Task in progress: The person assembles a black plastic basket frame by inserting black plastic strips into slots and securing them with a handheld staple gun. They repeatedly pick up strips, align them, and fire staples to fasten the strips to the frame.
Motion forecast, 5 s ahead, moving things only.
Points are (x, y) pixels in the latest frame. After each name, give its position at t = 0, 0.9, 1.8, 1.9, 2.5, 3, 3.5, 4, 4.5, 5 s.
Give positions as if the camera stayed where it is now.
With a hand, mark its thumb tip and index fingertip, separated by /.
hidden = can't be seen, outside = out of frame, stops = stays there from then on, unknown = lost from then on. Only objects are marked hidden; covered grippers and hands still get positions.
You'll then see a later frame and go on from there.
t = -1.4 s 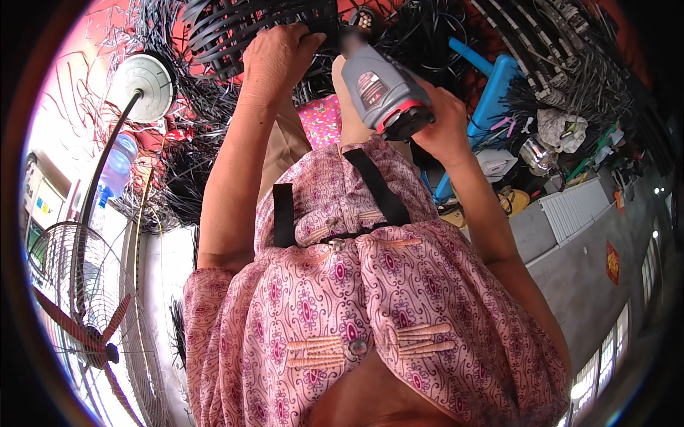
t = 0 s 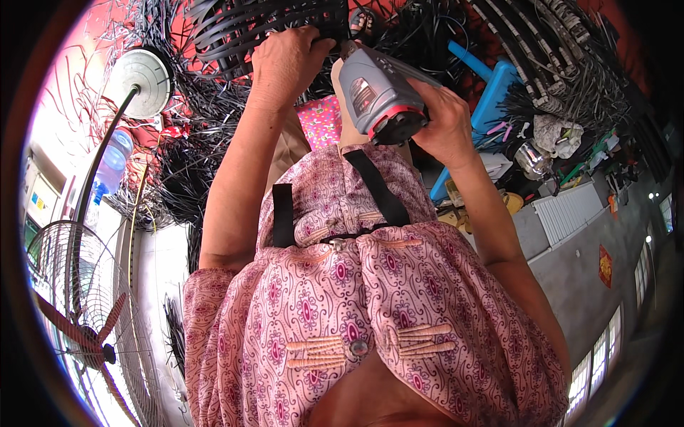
gray and red staple gun: (379, 96) (410, 80) (457, 70) (461, 72) (438, 87) (434, 86) (412, 94) (402, 96) (417, 86) (518, 124)
long black plastic strip: hidden (318, 42) (110, 238) (93, 239) (260, 52) (263, 64) (309, 38) (299, 35) (250, 87) (295, 90)
black plastic basket frame: (263, 21) (265, 17) outside stops
left hand: (332, 42)/(311, 47) (331, 53)/(314, 37) (83, 259)/(89, 267) (55, 283)/(61, 269) (250, 45)/(269, 45) (275, 65)/(274, 58) (323, 41)/(311, 33) (316, 38)/(305, 32) (265, 89)/(264, 92) (303, 117)/(313, 93)
right hand: (393, 114)/(403, 79) (415, 107)/(422, 84) (441, 100)/(451, 97) (444, 101)/(454, 98) (431, 121)/(446, 98) (426, 121)/(440, 96) (413, 122)/(424, 96) (412, 121)/(417, 97) (420, 130)/(439, 95) (496, 130)/(512, 134)

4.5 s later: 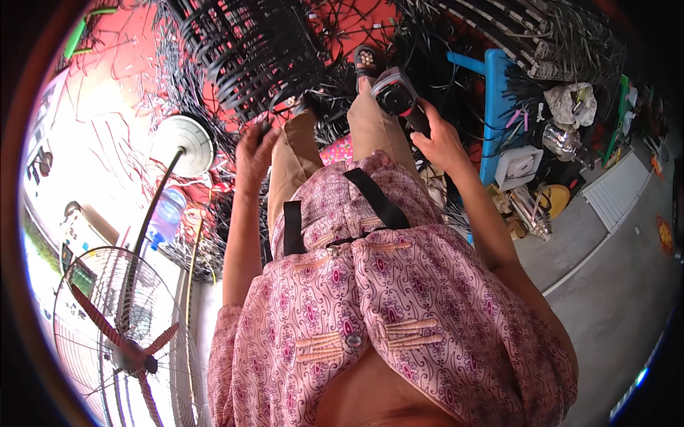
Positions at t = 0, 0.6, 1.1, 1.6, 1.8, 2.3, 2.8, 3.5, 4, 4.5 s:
gray and red staple gun: (397, 94) (524, 104) (515, 99) stops
long black plastic strip: (263, 130) (305, 127) (421, 60) (520, 69) (566, 63) (645, 114) (591, 97) (588, 99) (544, 62) (489, 70)
left hand: (274, 129)/(276, 132) (318, 149)/(320, 127) (432, 66)/(431, 91) (576, 123)/(555, 133) (579, 157)/(554, 167) (605, 94)/(600, 90) (536, 90)/(520, 83) (548, 94)/(538, 93) (522, 76)/(523, 55) (431, 95)/(423, 85)
right hand: (413, 132)/(420, 96) (504, 117)/(522, 117) (495, 96)/(513, 105) (488, 43)/(473, 44) (547, 6)/(546, 11) unknown

